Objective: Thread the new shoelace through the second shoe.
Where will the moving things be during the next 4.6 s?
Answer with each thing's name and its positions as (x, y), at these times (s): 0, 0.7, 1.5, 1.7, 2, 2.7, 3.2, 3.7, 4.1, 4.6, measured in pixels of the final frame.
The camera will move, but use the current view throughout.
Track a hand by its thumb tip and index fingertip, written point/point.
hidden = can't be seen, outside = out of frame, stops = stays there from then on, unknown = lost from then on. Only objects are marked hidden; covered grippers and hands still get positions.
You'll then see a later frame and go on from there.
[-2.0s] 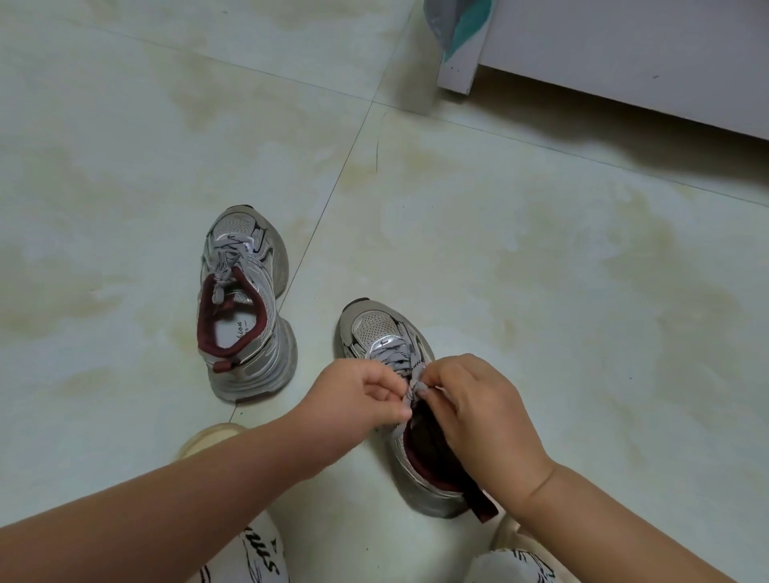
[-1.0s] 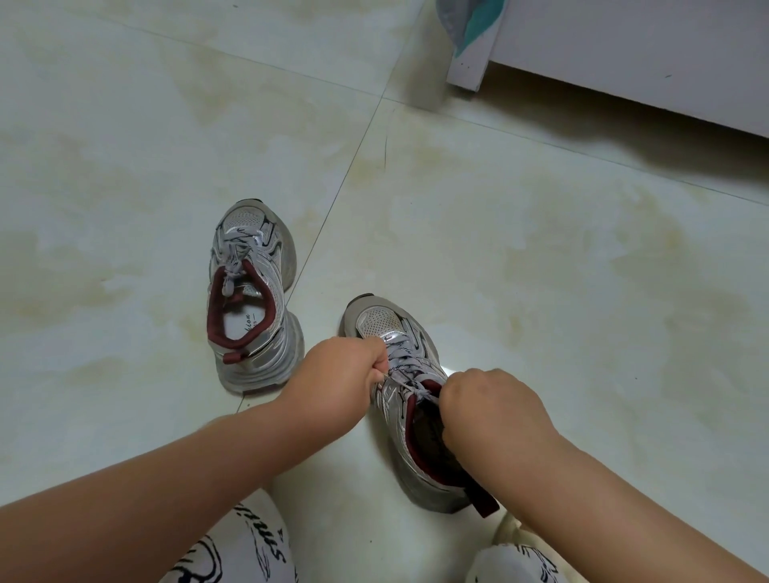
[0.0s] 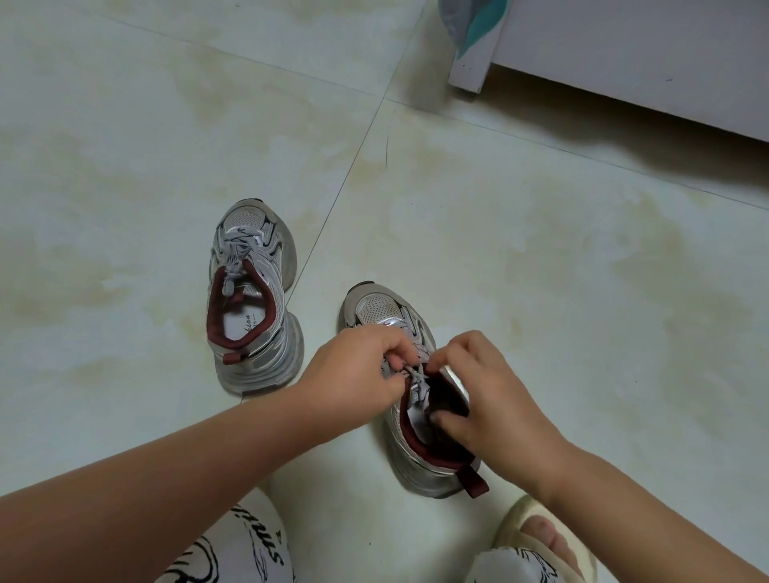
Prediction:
grey shoelace: (416, 370) (417, 368) (408, 358) (408, 357) (405, 356) (407, 349) (416, 352) (405, 348) (400, 362) (400, 352)
left hand: (402, 372)/(422, 366) (427, 361)/(420, 361) (442, 326)/(417, 342) (445, 322)/(430, 340) (428, 329)/(427, 325) (399, 357)/(396, 351) (407, 357)/(404, 369) (388, 366)/(381, 377) (393, 361)/(402, 369) (395, 358)/(396, 367)
right hand: (444, 408)/(421, 377) (412, 383)/(407, 370) (412, 351)/(398, 343) (406, 357)/(393, 358) (401, 353)/(406, 356) (402, 365)/(420, 323) (416, 360)/(439, 343) (407, 358)/(426, 361) (410, 368)/(421, 370) (419, 353)/(423, 364)

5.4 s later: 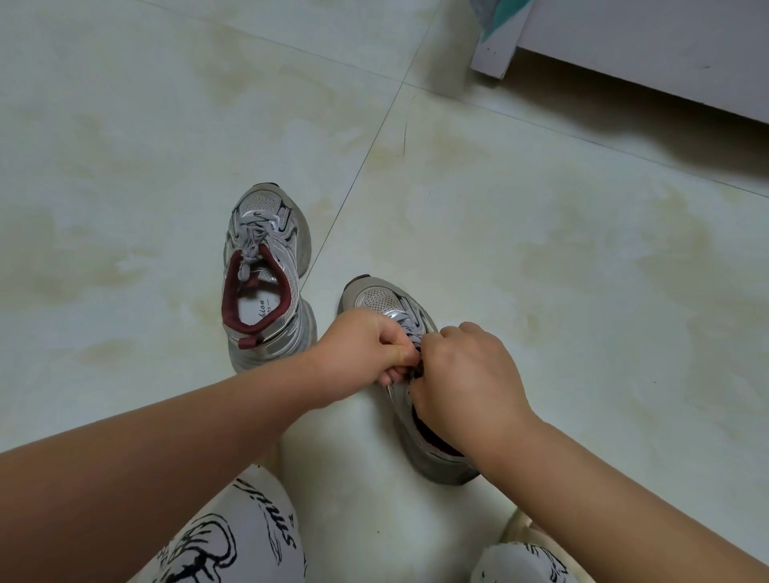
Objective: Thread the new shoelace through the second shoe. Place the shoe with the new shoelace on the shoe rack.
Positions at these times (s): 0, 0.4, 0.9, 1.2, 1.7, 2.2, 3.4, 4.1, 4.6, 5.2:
grey sneaker with maroon lining: (406, 377) (411, 379) (417, 378) (417, 380) (416, 380) (419, 381) (398, 291) (382, 230) (376, 239) hidden
grey sneaker with maroon lining: (266, 276) (266, 276) (266, 276) (266, 276) (266, 276) (266, 276) (303, 295) (311, 279) (308, 283) hidden
grey shoelace: (411, 337) (420, 343) (427, 355) (432, 356) (431, 356) (435, 361) (399, 247) (374, 212) (357, 224) hidden
left hand: (418, 354)/(414, 363) (416, 357)/(422, 371) (419, 362)/(428, 365) (427, 363)/(436, 367) (422, 350)/(423, 353) (422, 351)/(422, 357) (345, 370)/(330, 358) (227, 306)/(230, 317) (217, 306)/(225, 314) unknown
right hand: (428, 402)/(437, 388) (428, 396)/(428, 382) (432, 357)/(435, 373) (439, 368)/(452, 386) (456, 386)/(461, 378) (447, 394)/(470, 401) (439, 306)/(449, 294) (375, 278)/(394, 261) (389, 277)/(383, 281) unknown

